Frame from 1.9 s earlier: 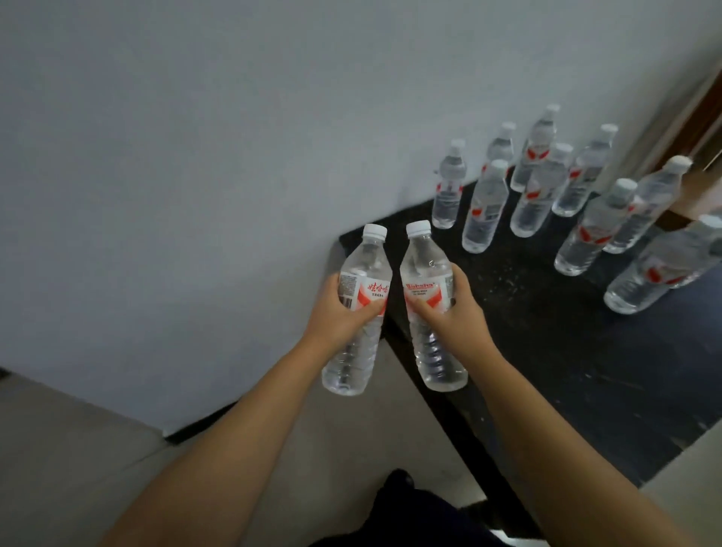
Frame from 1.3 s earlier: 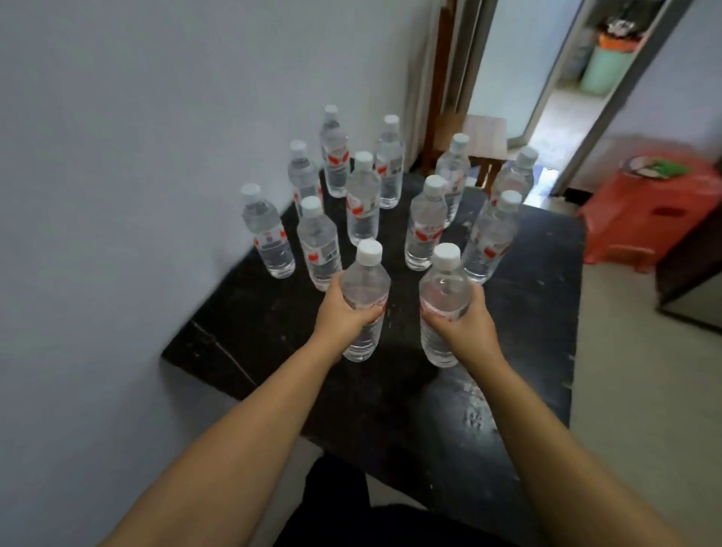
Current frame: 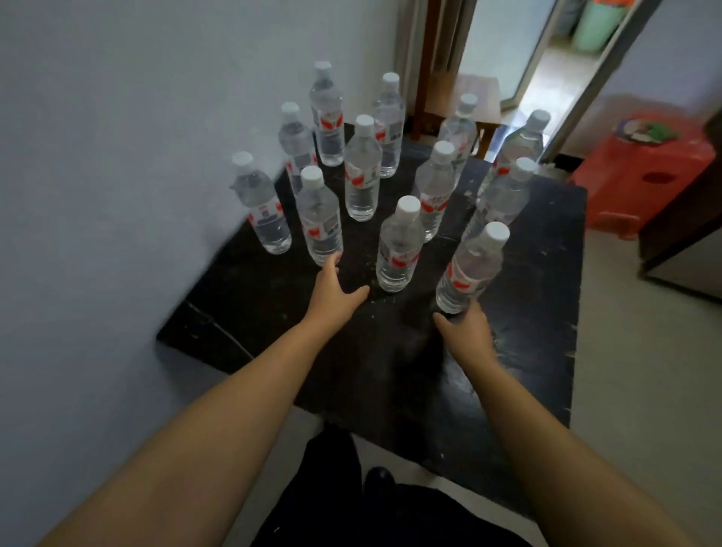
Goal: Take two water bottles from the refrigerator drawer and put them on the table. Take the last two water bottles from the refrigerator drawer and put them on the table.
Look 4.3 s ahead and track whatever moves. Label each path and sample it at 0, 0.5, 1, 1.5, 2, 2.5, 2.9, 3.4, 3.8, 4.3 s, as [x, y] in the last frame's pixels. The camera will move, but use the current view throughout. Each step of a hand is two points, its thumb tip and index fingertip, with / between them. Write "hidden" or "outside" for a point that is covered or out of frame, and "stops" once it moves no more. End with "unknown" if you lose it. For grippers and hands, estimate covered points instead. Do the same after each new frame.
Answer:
left hand: [368, 286]/[339, 250] [182, 410]/[146, 396] outside outside unknown
right hand: [432, 315]/[458, 298] [267, 356]/[269, 325] outside outside unknown

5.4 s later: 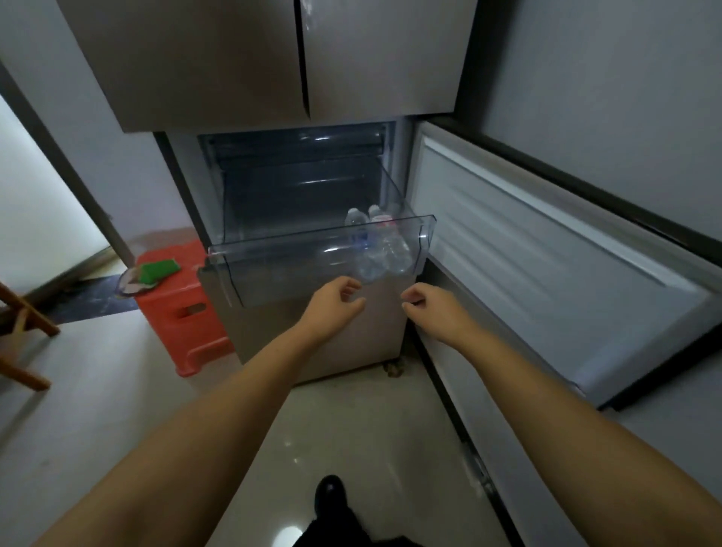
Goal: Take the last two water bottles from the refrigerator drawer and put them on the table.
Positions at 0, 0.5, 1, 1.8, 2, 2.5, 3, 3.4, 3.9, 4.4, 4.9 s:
blue-label water bottle: [363, 242] [363, 242] [363, 242] [356, 242] [350, 233] [343, 202] [347, 191] [382, 211] [470, 320] outside outside
red-label water bottle: [389, 240] [389, 240] [389, 240] [382, 239] [378, 233] [380, 195] [394, 184] [438, 229] [541, 382] outside hidden
left hand: [363, 300]/[360, 286] [356, 207]/[356, 201] [367, 222]/[362, 230] [366, 233]/[356, 241] [361, 221]/[359, 235] [348, 177]/[359, 201] [358, 166]/[368, 190] [398, 196]/[401, 207] [494, 325]/[496, 309] outside unknown
right hand: [403, 304]/[402, 296] [383, 198]/[382, 198] [370, 215]/[375, 223] [368, 240]/[389, 219] [363, 228]/[374, 229] [370, 171]/[361, 196] [385, 161]/[378, 184] [425, 210]/[447, 208] [525, 348]/[566, 354] outside unknown

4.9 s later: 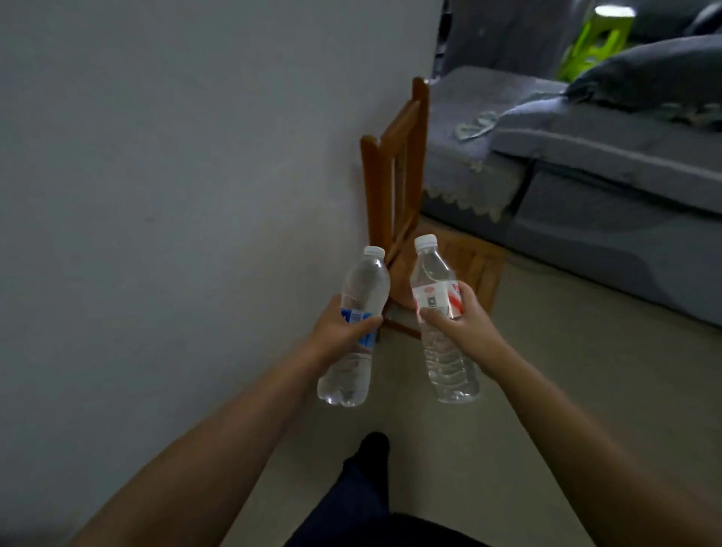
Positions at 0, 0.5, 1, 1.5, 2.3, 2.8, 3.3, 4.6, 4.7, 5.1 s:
blue-label water bottle: [355, 328] [478, 273] [602, 279] outside outside outside outside hidden hidden hidden
red-label water bottle: [443, 320] [564, 307] [710, 325] outside outside outside hidden hidden hidden hidden
left hand: [380, 315]/[365, 303] [510, 266]/[503, 250] [652, 277]/[641, 261] outside outside outside unknown
right hand: [421, 310]/[443, 279] [548, 286]/[579, 280] [702, 300]/outside outside outside outside unknown

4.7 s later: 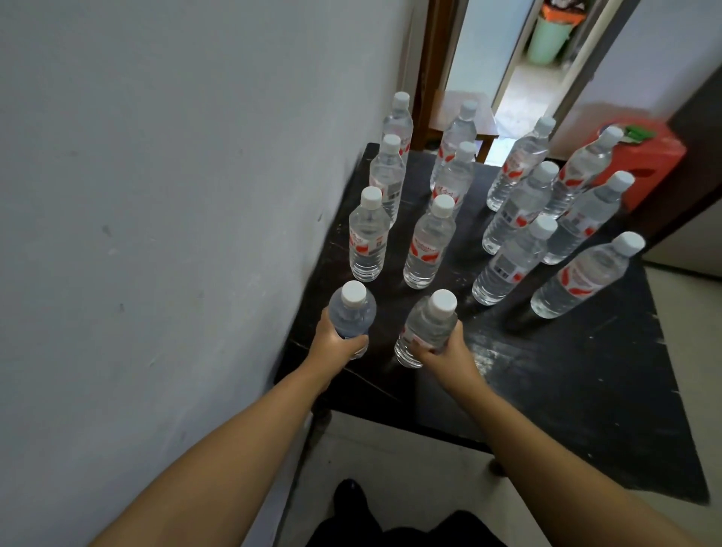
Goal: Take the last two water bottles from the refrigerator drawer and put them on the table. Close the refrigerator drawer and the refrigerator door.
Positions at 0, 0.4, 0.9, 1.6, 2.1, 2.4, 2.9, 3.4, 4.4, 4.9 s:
blue-label water bottle: [352, 317] [346, 316] [332, 311] [332, 311] hidden hidden hidden hidden hidden hidden
left hand: [368, 338]/[350, 302] [361, 347]/[333, 312] [315, 430]/[294, 418] outside unknown
right hand: [408, 345]/[435, 314] [419, 377]/[433, 354] [366, 408]/[353, 385] outside unknown

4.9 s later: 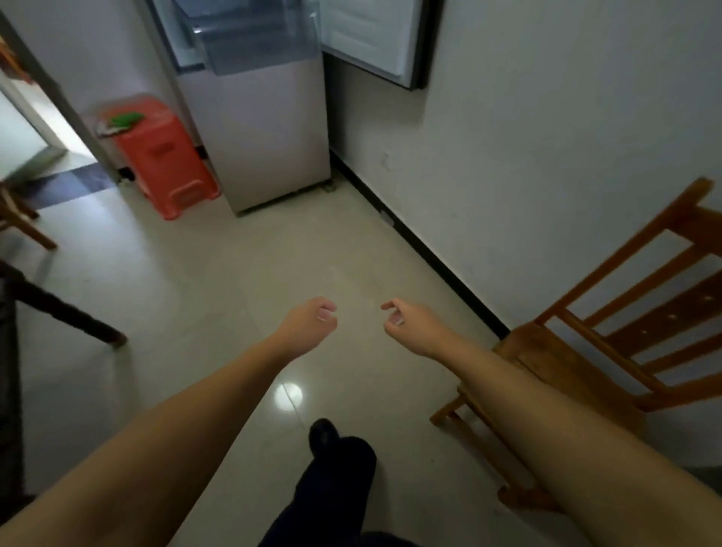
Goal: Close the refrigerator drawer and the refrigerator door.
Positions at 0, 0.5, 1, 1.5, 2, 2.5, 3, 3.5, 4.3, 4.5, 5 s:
clear plastic refrigerator drawer: [254, 32] [254, 32] [254, 32] [254, 32] [254, 32] [254, 32] [248, 20] [241, 18] [231, 20] stops
left hand: [332, 319]/[334, 311] [297, 203]/[298, 200] [291, 125]/[290, 125] [271, 80]/[267, 77] [258, 41]/[256, 33] [255, 59]/[255, 35] [238, 53]/[239, 27] [226, 37]/[229, 15] [265, 21]/[265, 3] outside outside
right hand: [387, 320]/[382, 308] [337, 203]/[334, 199] [327, 117]/[323, 117] [304, 74]/[301, 74] [292, 39]/[292, 41] [289, 43]/[284, 28] [279, 42]/[269, 22] [266, 28]/[256, 7] outside outside outside

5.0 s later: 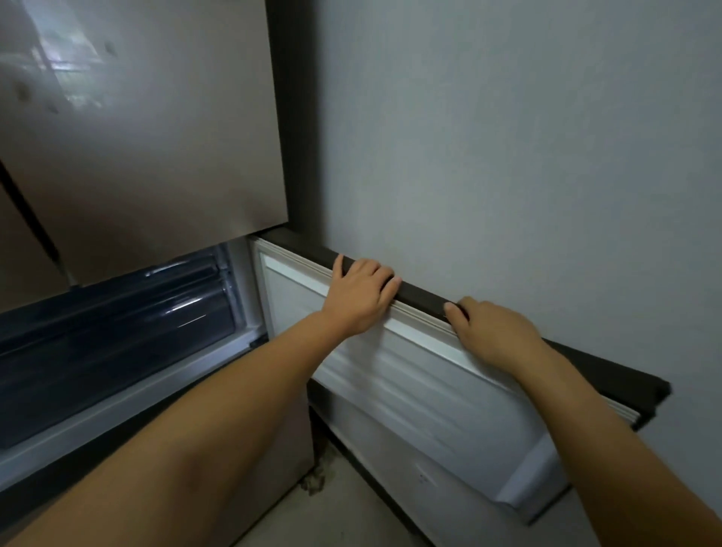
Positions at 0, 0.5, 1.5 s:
refrigerator compartment door: [434, 378] [371, 457] [122, 396]
left hand: [396, 275]/[393, 279] [334, 355]/[326, 318] outside
right hand: [447, 302]/[459, 314] [353, 388]/[370, 400] [68, 390]/[56, 359]

